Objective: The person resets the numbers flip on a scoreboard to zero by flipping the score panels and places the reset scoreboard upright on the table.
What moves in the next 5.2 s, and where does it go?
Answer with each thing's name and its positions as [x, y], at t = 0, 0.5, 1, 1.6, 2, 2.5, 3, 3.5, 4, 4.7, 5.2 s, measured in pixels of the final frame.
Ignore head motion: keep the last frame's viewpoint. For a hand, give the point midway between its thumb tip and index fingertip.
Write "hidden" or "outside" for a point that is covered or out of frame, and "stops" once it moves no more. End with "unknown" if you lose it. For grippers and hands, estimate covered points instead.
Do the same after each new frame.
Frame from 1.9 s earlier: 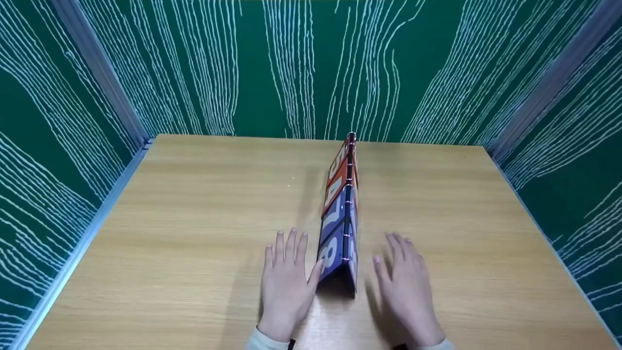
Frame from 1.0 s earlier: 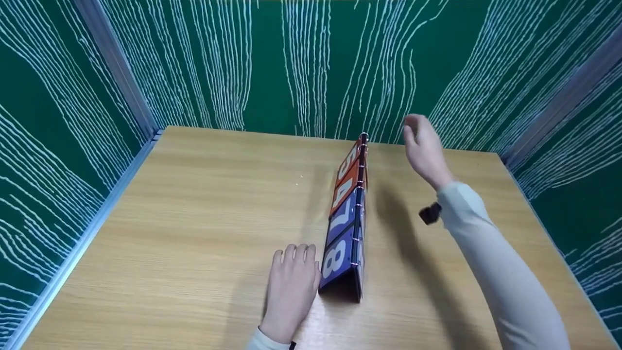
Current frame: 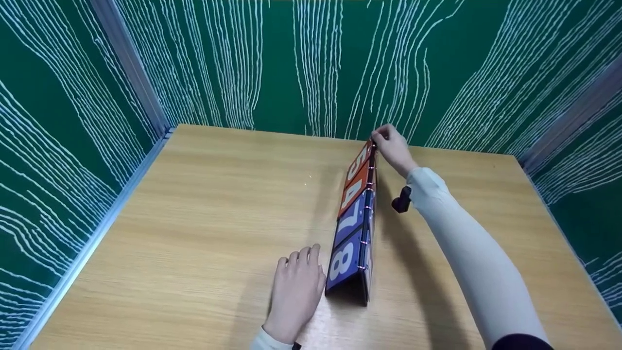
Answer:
left hand: [330, 254] [331, 261] [340, 243] [355, 260] [357, 264] [354, 266] [357, 263] [355, 265] [354, 267] [347, 253] [336, 250]

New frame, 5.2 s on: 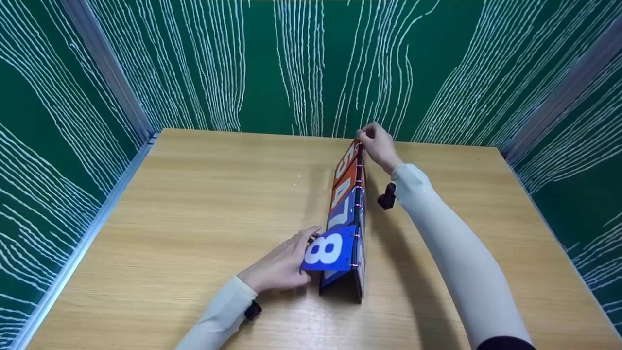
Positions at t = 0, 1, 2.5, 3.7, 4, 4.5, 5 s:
blue number card with 8 and 9: [328, 250] [313, 244] [355, 225] [378, 267] [362, 269] stops
left hand: [326, 249] [312, 239] [365, 239] [381, 277] stops

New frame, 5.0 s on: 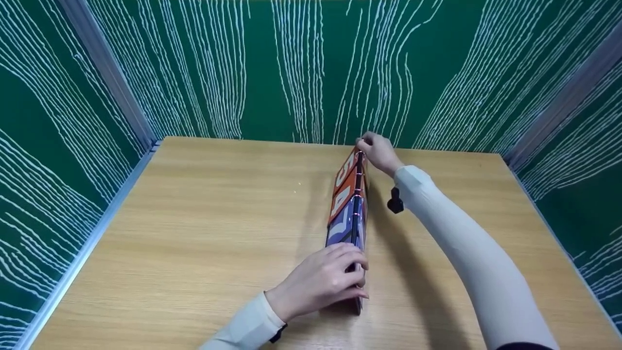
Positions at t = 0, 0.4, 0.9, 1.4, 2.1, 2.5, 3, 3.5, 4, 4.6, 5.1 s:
blue number card with 9 and 0: [332, 279] [332, 279] [332, 279] [332, 279] [336, 270] [336, 269] [334, 266] [330, 262] [325, 262] [317, 253] [311, 247]
left hand: [377, 287] [379, 283] [367, 254] [342, 262] [344, 275] [343, 278] [337, 274] [329, 266] [323, 263] [302, 254] [299, 247]

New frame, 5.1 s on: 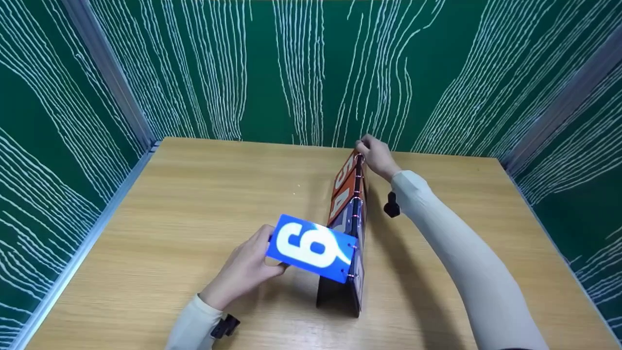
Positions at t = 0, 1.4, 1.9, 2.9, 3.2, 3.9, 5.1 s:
blue number card with 9 and 0: [311, 248] [347, 236] [401, 264] [371, 277] [359, 277] stops
left hand: [298, 249] [360, 249] [376, 265] [380, 286] [379, 283] [378, 281] [359, 239]

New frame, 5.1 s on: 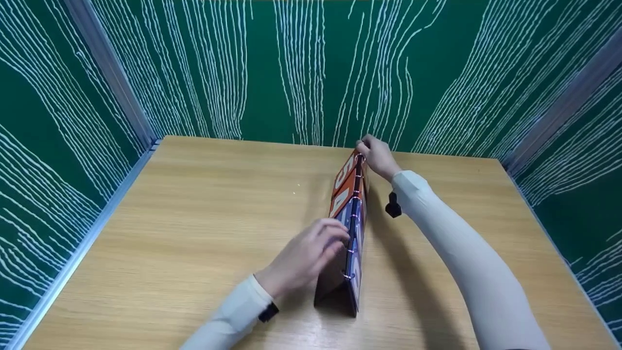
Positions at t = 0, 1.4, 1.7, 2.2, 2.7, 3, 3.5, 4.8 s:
blue number card with 7 and 8: [343, 216] [339, 227] [338, 226] [335, 225] [337, 226] [336, 228] [338, 228] [328, 213]
left hand: [359, 239] [343, 237] [342, 237] [341, 236] [338, 236] [339, 238] [339, 240] [318, 220]

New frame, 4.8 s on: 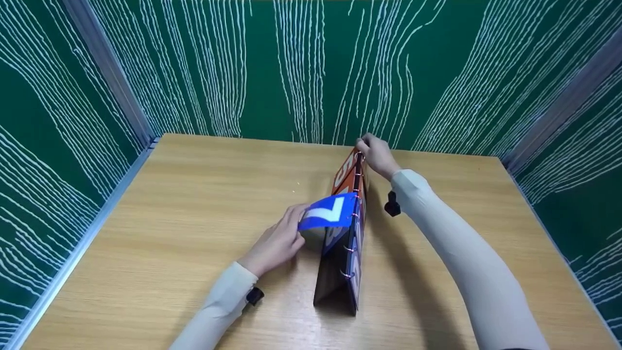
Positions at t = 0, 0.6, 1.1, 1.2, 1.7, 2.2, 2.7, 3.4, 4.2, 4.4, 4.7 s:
blue number card with 7 and 8: [328, 212] [322, 201] [324, 194] [325, 194] [334, 187] [348, 185] [361, 190] [383, 186] [398, 206] [398, 210] [397, 214]
left hand: [318, 218] [301, 193] [305, 188] [309, 187] [328, 179] [358, 187] [372, 198] [384, 209] [385, 221] [384, 224] [383, 227]

